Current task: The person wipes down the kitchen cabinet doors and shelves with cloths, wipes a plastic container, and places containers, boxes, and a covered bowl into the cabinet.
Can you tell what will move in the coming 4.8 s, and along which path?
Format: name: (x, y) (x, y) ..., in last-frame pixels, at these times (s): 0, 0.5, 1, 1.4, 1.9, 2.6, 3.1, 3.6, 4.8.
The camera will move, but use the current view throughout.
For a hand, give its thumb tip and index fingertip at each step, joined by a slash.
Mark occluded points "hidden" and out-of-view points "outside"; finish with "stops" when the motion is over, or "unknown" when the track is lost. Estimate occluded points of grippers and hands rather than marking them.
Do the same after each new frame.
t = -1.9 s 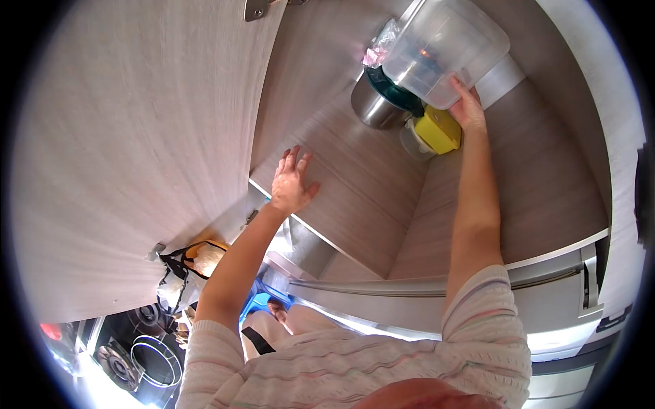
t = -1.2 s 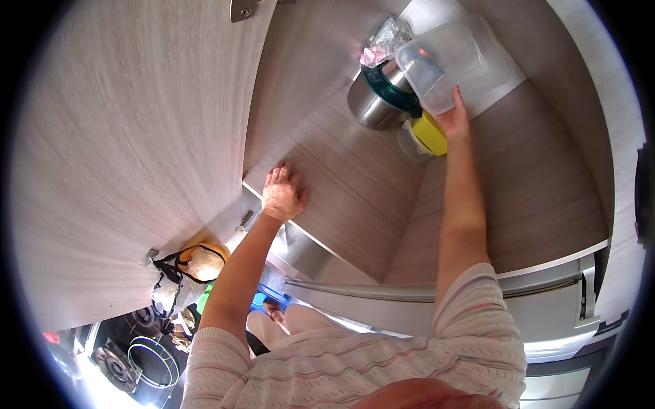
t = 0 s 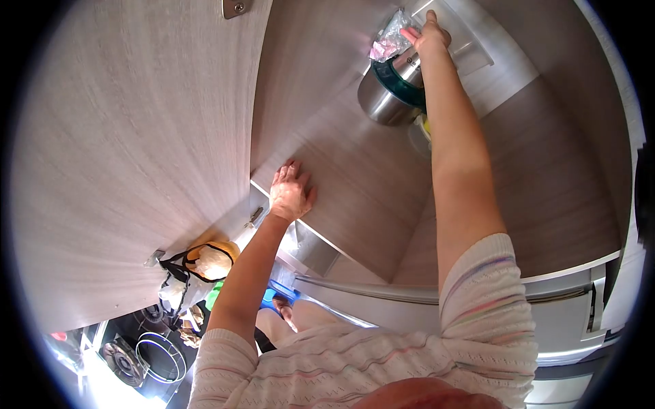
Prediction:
clear plastic container: (452, 41) (441, 23) (441, 23) (443, 21) (447, 32) stops
left hand: (312, 190)/(308, 173) (309, 188)/(306, 173) (310, 189)/(307, 173) (309, 190)/(307, 173) (308, 187)/(308, 173) (311, 186)/(306, 172) (311, 187)/(307, 175) (307, 206)/(306, 196) (235, 342)/(232, 336)
right hand: (430, 12)/(428, 25) (456, 32)/(467, 19) (442, 28)/(448, 13) (449, 22)/(454, 8) (343, 118)/(349, 109) (401, 88)/(407, 80) (429, 53)/(438, 46) (326, 126)/(324, 117) (460, 37)/(469, 25)

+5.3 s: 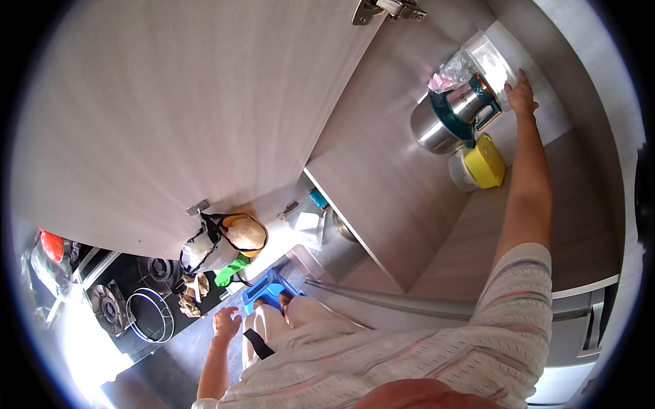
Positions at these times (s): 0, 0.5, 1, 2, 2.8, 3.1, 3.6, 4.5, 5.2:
clear plastic container: (493, 65) (492, 67) (499, 76) (533, 121) (502, 160) (489, 159) stops
left hand: (239, 318)/(237, 310) (242, 313)/(240, 306) (247, 308)/(246, 300) (242, 317)/(242, 310) (243, 317)/(242, 311) (242, 324)/(241, 318) (248, 325)/(246, 319) (240, 327)/(238, 321) (198, 312)/(197, 308)
right hand: (508, 85)/(521, 69) (507, 89)/(512, 80) (490, 100)/(500, 94) (548, 141)/(549, 135) (512, 126)/(516, 129) (499, 125)/(503, 122) (484, 140)/(498, 119) (486, 149)/(502, 133) (473, 107)/(477, 103)

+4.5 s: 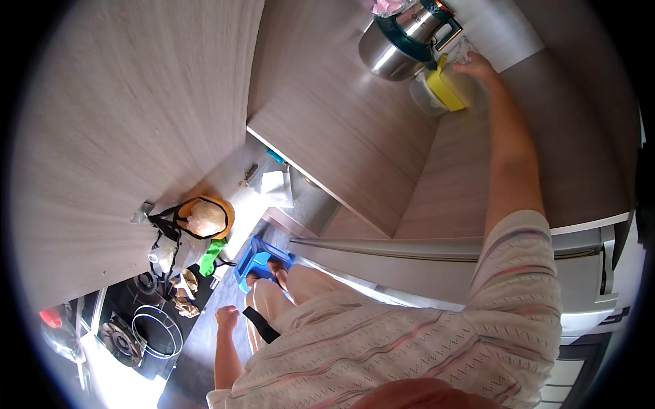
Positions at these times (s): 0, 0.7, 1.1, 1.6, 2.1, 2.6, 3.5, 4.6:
steel bowl covered with red plastic bag: (51, 318) (51, 318) (51, 318) (48, 311) (48, 308) (47, 305) (95, 361) (237, 282)
left hand: (238, 313)/(234, 307) (193, 314)/(191, 309) (85, 329)/(86, 323) (59, 317)/(60, 309) (58, 312)/(59, 308) (56, 309)/(60, 311) (120, 378)/(110, 368) (237, 335)/(215, 282)
right hand: (451, 68)/(466, 51) (429, 26)/(434, 22) (380, 74)/(383, 70) (373, 104)/(365, 94) (356, 121)/(357, 116) (345, 129)/(345, 124) (210, 276)/(211, 280) (238, 234)/(219, 214)

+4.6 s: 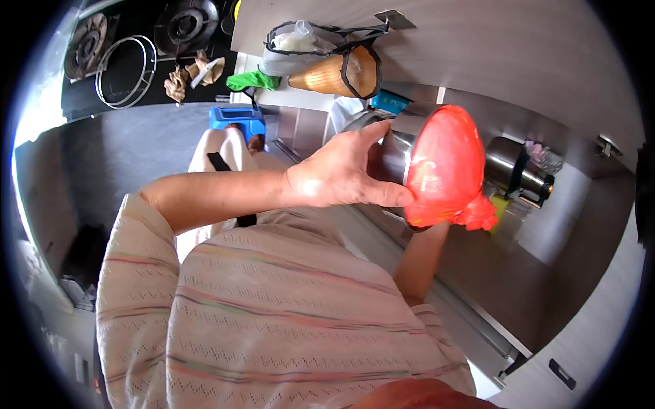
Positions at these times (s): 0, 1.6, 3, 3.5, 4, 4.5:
steel bowl covered with red plastic bag: (435, 169) (484, 175) (474, 136) (479, 138) (483, 144) (484, 143)
left hand: (403, 197)/(395, 136) (417, 201)/(445, 168) (337, 150)/(343, 137) (327, 154)/(330, 143) (319, 148)/(322, 137) (316, 148)/(317, 138)
right hand: (467, 155)/(446, 119) (489, 190)/(484, 168) (481, 164)/(473, 162) (471, 160)/(464, 157) (478, 165)/(475, 162) (484, 163)/(480, 162)

